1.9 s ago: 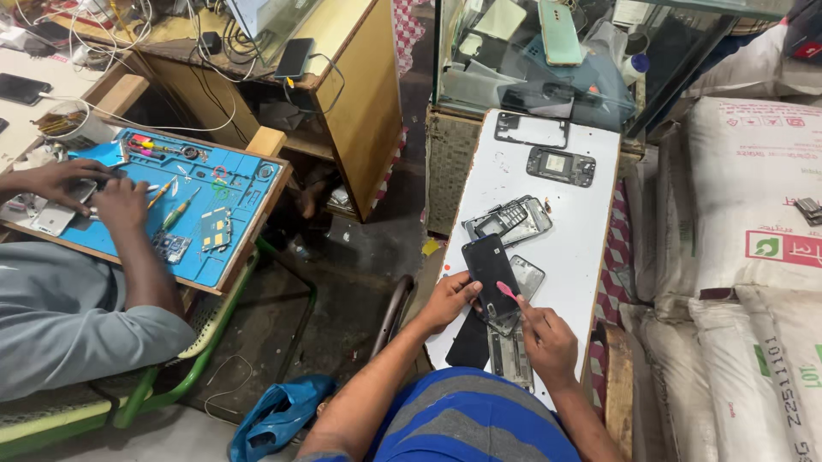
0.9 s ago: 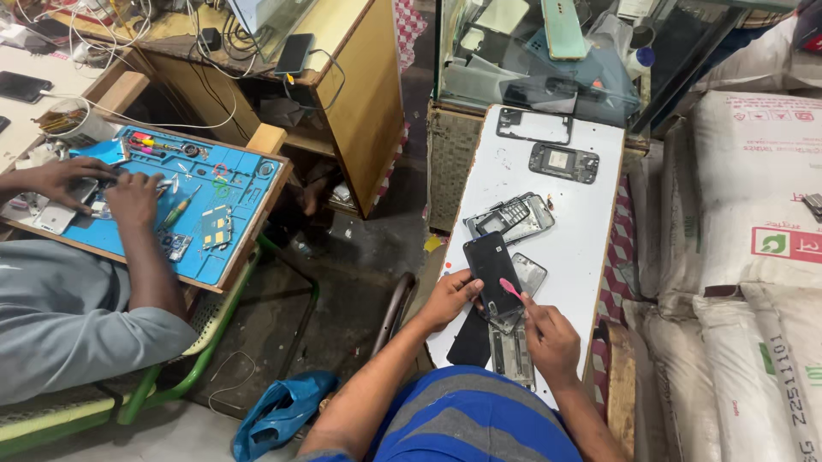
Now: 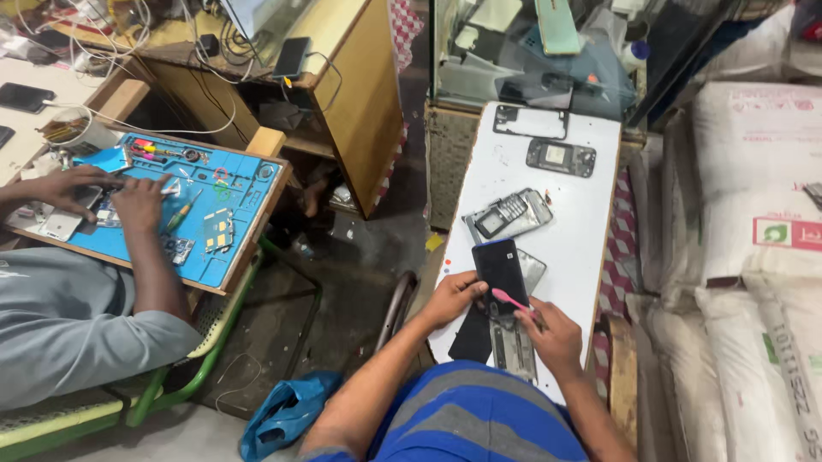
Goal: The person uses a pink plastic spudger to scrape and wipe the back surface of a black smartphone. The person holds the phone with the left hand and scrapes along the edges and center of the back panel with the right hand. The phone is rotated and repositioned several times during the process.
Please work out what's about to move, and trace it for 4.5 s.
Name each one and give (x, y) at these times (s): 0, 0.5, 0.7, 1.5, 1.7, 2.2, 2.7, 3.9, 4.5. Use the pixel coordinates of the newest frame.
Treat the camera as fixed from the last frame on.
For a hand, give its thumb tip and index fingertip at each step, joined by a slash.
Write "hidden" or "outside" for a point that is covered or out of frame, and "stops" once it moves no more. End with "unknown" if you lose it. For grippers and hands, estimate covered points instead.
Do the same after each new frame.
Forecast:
black smartphone: (500, 275) (491, 271) (492, 271) (495, 270) (495, 268) (492, 267) (492, 266) (486, 264) (485, 263)
left hand: (485, 285)/(488, 290) (479, 280)/(483, 288) (480, 281)/(480, 289) (485, 291)/(485, 279) (486, 292)/(486, 278) (483, 290)/(483, 276) (482, 289)/(482, 276) (479, 286)/(478, 271) (475, 281)/(474, 269)
right hand: (518, 314)/(528, 295) (514, 316)/(508, 293) (513, 318)/(506, 297) (513, 320)/(512, 299) (511, 317)/(516, 296) (521, 317)/(509, 295) stops

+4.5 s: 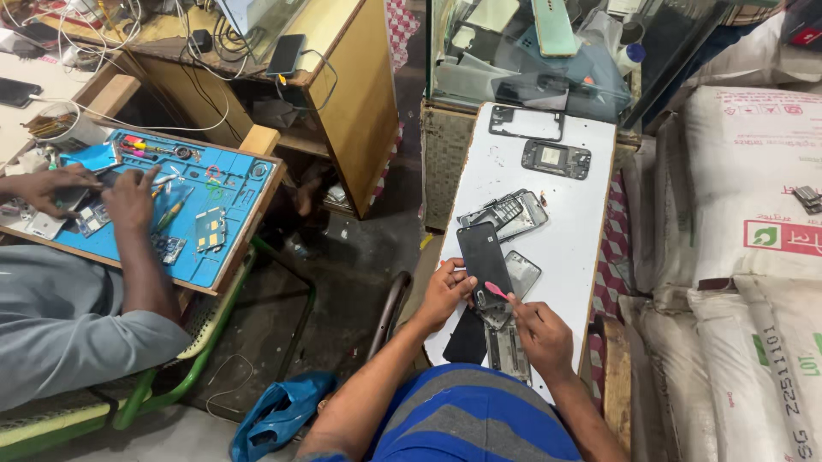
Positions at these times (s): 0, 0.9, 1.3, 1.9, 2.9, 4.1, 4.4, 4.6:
right hand: (515, 313)/(509, 293) (515, 314)/(507, 293) (516, 316)/(509, 293) (516, 315)/(508, 293) (516, 308)/(517, 309) (518, 309)/(513, 301) stops

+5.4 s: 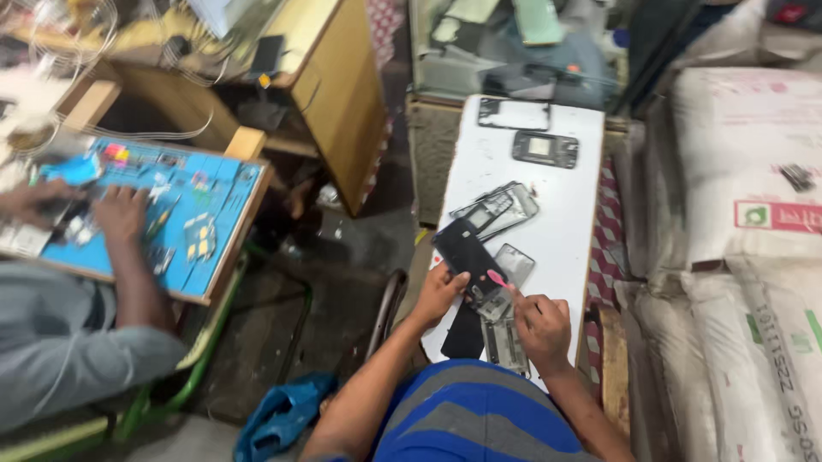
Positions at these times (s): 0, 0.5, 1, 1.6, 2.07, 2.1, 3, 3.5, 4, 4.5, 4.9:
black smartphone: (469, 257) (468, 254) (471, 260) (483, 268) (483, 267) (483, 267) (472, 262) (471, 261) (479, 264) (474, 264) (471, 265)
pink plastic spudger: (505, 285) (502, 281) (501, 292) (497, 304) stops
left hand: (468, 273)/(470, 268) (467, 273)/(469, 268) (471, 280)/(472, 276) (481, 284)/(486, 278) (485, 292)/(486, 280) (485, 292)/(486, 280) (481, 285)/(476, 272) (480, 285)/(479, 274) stops
right hand: (515, 305)/(508, 290) (511, 302)/(503, 284) (506, 307)/(514, 283) (499, 314)/(512, 282) (497, 315)/(512, 279) (497, 315)/(512, 280) (509, 311)/(498, 295) stops

